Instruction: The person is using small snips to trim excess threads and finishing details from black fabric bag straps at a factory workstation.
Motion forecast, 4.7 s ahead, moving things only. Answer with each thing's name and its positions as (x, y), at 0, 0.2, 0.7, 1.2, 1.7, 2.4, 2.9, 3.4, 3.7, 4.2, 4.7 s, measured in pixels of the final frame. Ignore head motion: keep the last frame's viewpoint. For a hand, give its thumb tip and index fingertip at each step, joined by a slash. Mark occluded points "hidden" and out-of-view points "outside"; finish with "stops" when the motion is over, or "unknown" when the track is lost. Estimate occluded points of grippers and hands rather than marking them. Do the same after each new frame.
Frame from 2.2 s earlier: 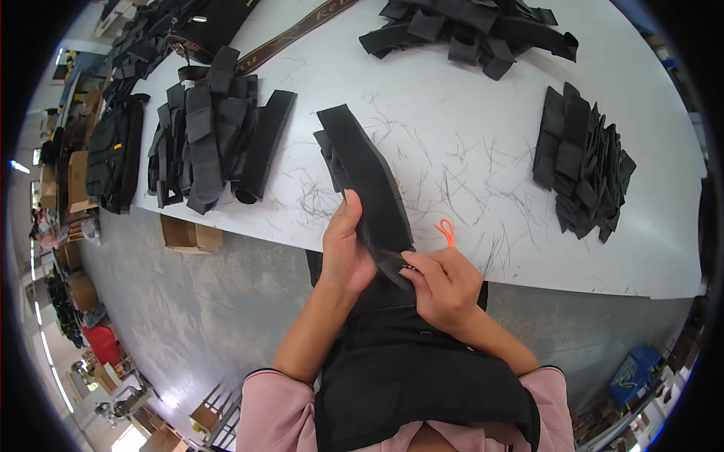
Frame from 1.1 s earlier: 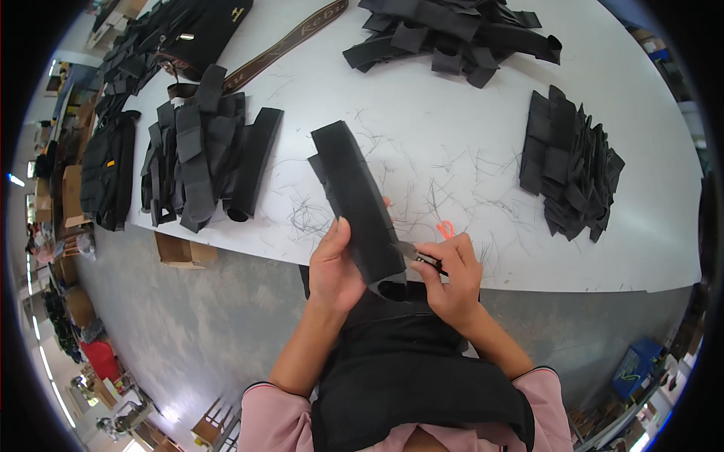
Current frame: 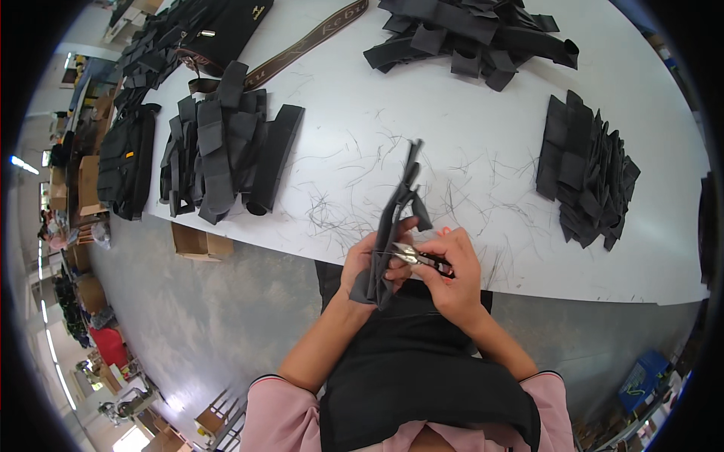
black fabric strap: (391, 221) (394, 224) (402, 225) (403, 226) (384, 237) (397, 244) (406, 261) (423, 282) (411, 270) (406, 284) (402, 296)
thread snips with orange loop: (421, 259) (416, 266) (408, 271) (411, 271) (447, 254) (450, 241) (423, 238) (465, 218) (467, 225) (469, 223) (473, 241)
left hand: (380, 227)/(411, 219) (386, 228)/(419, 224) (389, 234)/(419, 230) (384, 228)/(414, 232) (376, 226)/(393, 216) (400, 239)/(406, 227) (418, 260)/(420, 239) (420, 260)/(437, 227) (406, 228)/(428, 208) (410, 246)/(436, 233) (416, 260)/(440, 250)
right hand: (419, 264)/(425, 247) (411, 270)/(417, 253) (401, 273)/(408, 258) (405, 279)/(411, 265) (429, 264)/(441, 234) (449, 244)/(453, 228) (435, 246)/(428, 229) (439, 229)/(438, 223) (468, 227)/(471, 204) (473, 236)/(461, 216) (483, 248)/(476, 237)

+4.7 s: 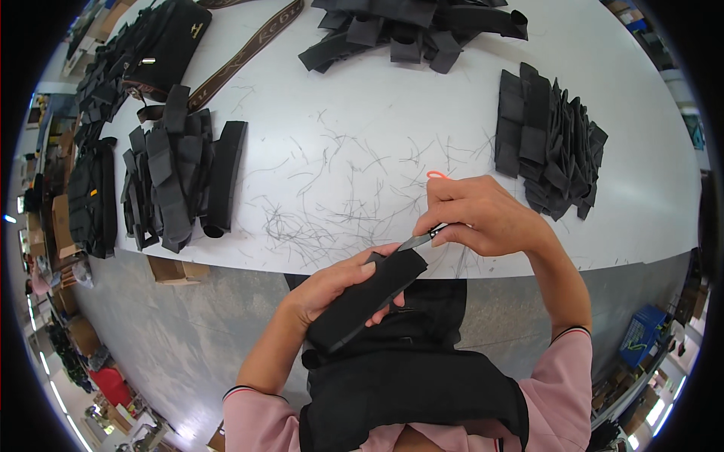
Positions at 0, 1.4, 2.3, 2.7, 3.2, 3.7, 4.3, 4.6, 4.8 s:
black fabric strap: (365, 301) (395, 262) (366, 255) (370, 256) (372, 259) (377, 248) (367, 252) (365, 246) (363, 246)
thread snips with orange loop: (430, 235) (425, 196) (401, 242) (397, 243) (389, 245) (406, 266) (400, 228) (419, 226) (419, 235)
left hand: (372, 264)/(399, 247) (368, 272)/(364, 210) (377, 243)/(377, 233) (378, 255)/(378, 235) (385, 259)/(382, 235) (378, 252)/(377, 234) (374, 259)/(374, 246) (370, 257)/(371, 236) (368, 258)/(372, 234)
right hand: (442, 241)/(432, 231) (401, 204)/(395, 206) (401, 247)/(403, 229) (402, 248)/(396, 226) (399, 251)/(386, 232) (394, 264)/(395, 248) (384, 232)/(386, 207) (411, 236)/(416, 213) (416, 239)/(416, 222)

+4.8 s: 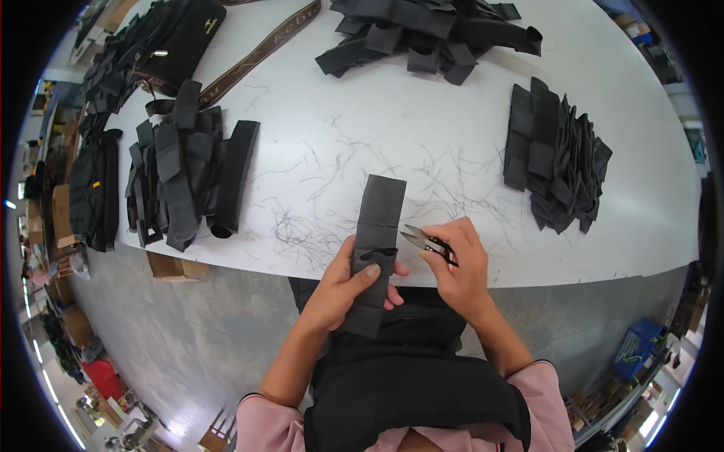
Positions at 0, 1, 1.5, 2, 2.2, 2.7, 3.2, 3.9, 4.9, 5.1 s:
black fabric strap: (374, 253) (382, 259) (380, 260) (382, 263) (383, 265) (376, 259) (375, 272) (378, 276) (370, 249) (369, 250)
thread snips with orange loop: (431, 244) (413, 244) (403, 251) (402, 248) (404, 251) (406, 274) (396, 279) (397, 281) (404, 273) (404, 273)
left hand: (381, 265)/(383, 241) (390, 272)/(388, 242) (387, 274)/(385, 241) (389, 277)/(387, 240) (390, 278)/(388, 241) (384, 267)/(384, 247) (386, 286)/(387, 258) (388, 292)/(393, 266) (369, 253)/(373, 233) (368, 253)/(373, 235)
right hand: (427, 248)/(429, 232) (411, 247)/(406, 226) (412, 257)/(400, 234) (410, 260)/(400, 232) (412, 255)/(400, 237) (409, 279)/(402, 265) (405, 286)/(398, 270) (409, 285)/(399, 273) (409, 278)/(403, 263) (408, 279)/(402, 264)

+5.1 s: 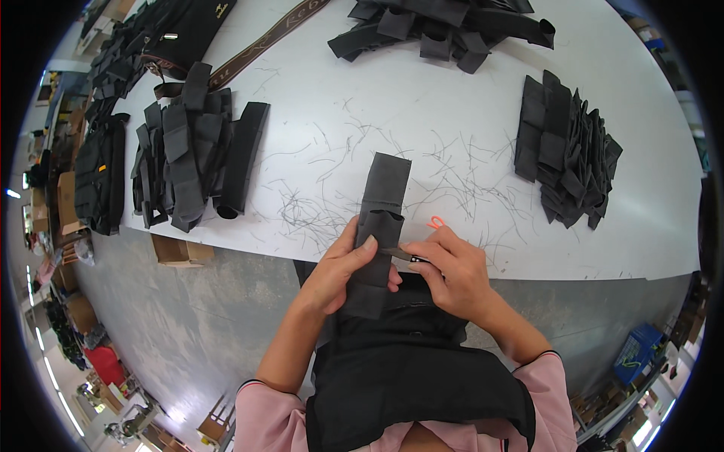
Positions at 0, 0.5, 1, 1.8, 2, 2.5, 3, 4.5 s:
black fabric strap: (378, 234) (378, 233) (373, 225) (352, 200) (354, 201) (351, 201) (356, 206) (360, 209)
thread snips with orange loop: (413, 258) (415, 258) (415, 254) (401, 274) (402, 274) (422, 278) (416, 265) (404, 321)
left hand: (377, 235)/(382, 218) (375, 236)/(379, 216) (371, 226)/(379, 214) (347, 182)/(354, 179) (347, 182)/(356, 181) (338, 180)/(351, 176) (338, 183)/(363, 184) (354, 177)/(363, 174)
right hand: (417, 265)/(411, 249) (417, 267)/(413, 248) (416, 259)/(415, 244) (412, 281)/(404, 267) (412, 282)/(403, 267) (420, 286)/(419, 271) (411, 276)/(410, 263) (402, 303)/(396, 302)

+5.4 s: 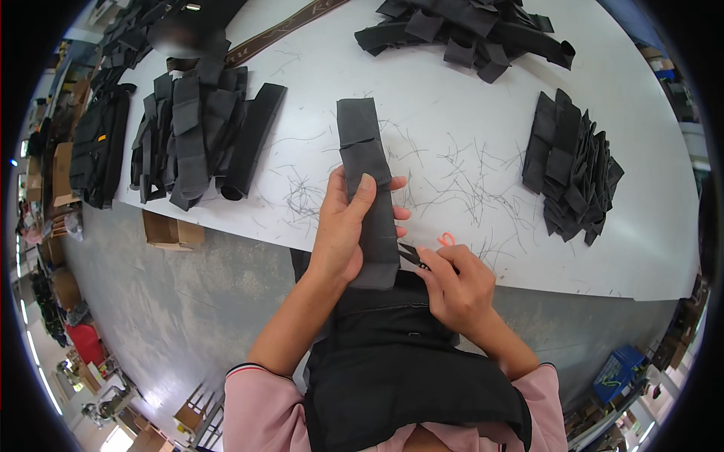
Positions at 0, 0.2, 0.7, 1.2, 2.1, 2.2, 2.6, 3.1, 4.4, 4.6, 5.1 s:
black fabric strap: (371, 194) (374, 198) (377, 198) (375, 198) (393, 223) (394, 232) (398, 257) (376, 267) (378, 261) (379, 239) (397, 207)
thread snips with orange loop: (420, 258) (416, 253) (416, 251) (408, 261) (421, 233) (432, 222) (418, 192) (431, 260) (443, 252) (450, 295) (442, 238)
left hand: (371, 173)/(370, 169) (375, 176)/(374, 168) (376, 179)/(376, 171) (375, 180)/(376, 173) (396, 243)/(382, 192) (401, 256)/(379, 197) (414, 272)/(388, 257) (388, 257)/(382, 235) (391, 246)/(384, 230) (373, 178)/(379, 186) (390, 235)/(382, 204)
right hand: (426, 269)/(425, 252) (426, 263)/(424, 245) (427, 266)/(425, 246) (413, 270)/(415, 253) (415, 235)/(411, 203) (418, 213)/(422, 196) (399, 200)/(406, 202) (422, 265)/(429, 243) (428, 257)/(438, 236) (418, 285)/(429, 265) (413, 240)/(409, 236)

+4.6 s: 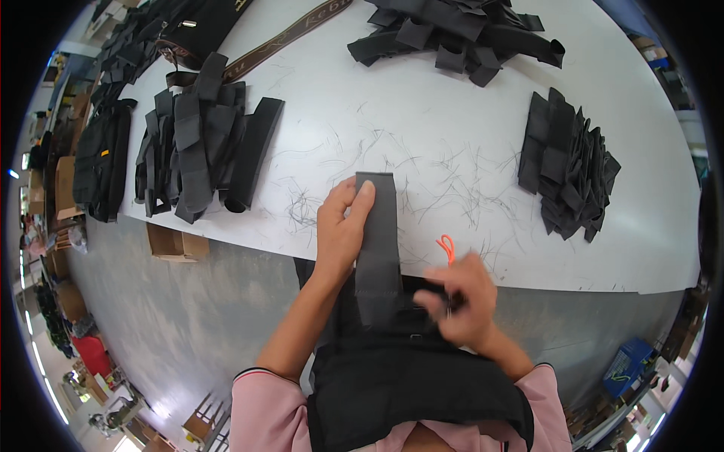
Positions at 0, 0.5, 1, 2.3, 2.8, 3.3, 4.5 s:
black fabric strap: (378, 249) (394, 218) (394, 219) (401, 238) (403, 245) (398, 237) (408, 244)
thread snips with orange loop: (448, 301) (439, 245) (432, 222) (445, 241) (443, 244) (434, 251) (441, 229)
left hand: (370, 190)/(377, 197) (388, 245)/(379, 215) (390, 235)/(391, 230) (401, 244)/(396, 225) (404, 247)/(406, 229) (410, 250)/(401, 235) (399, 247)/(404, 246)
right hand: (417, 292)/(426, 272) (411, 248)/(406, 245) (412, 230)/(411, 230) (436, 249)/(443, 229) (430, 250)/(435, 229) (427, 251)/(434, 230) (411, 231)/(411, 221)

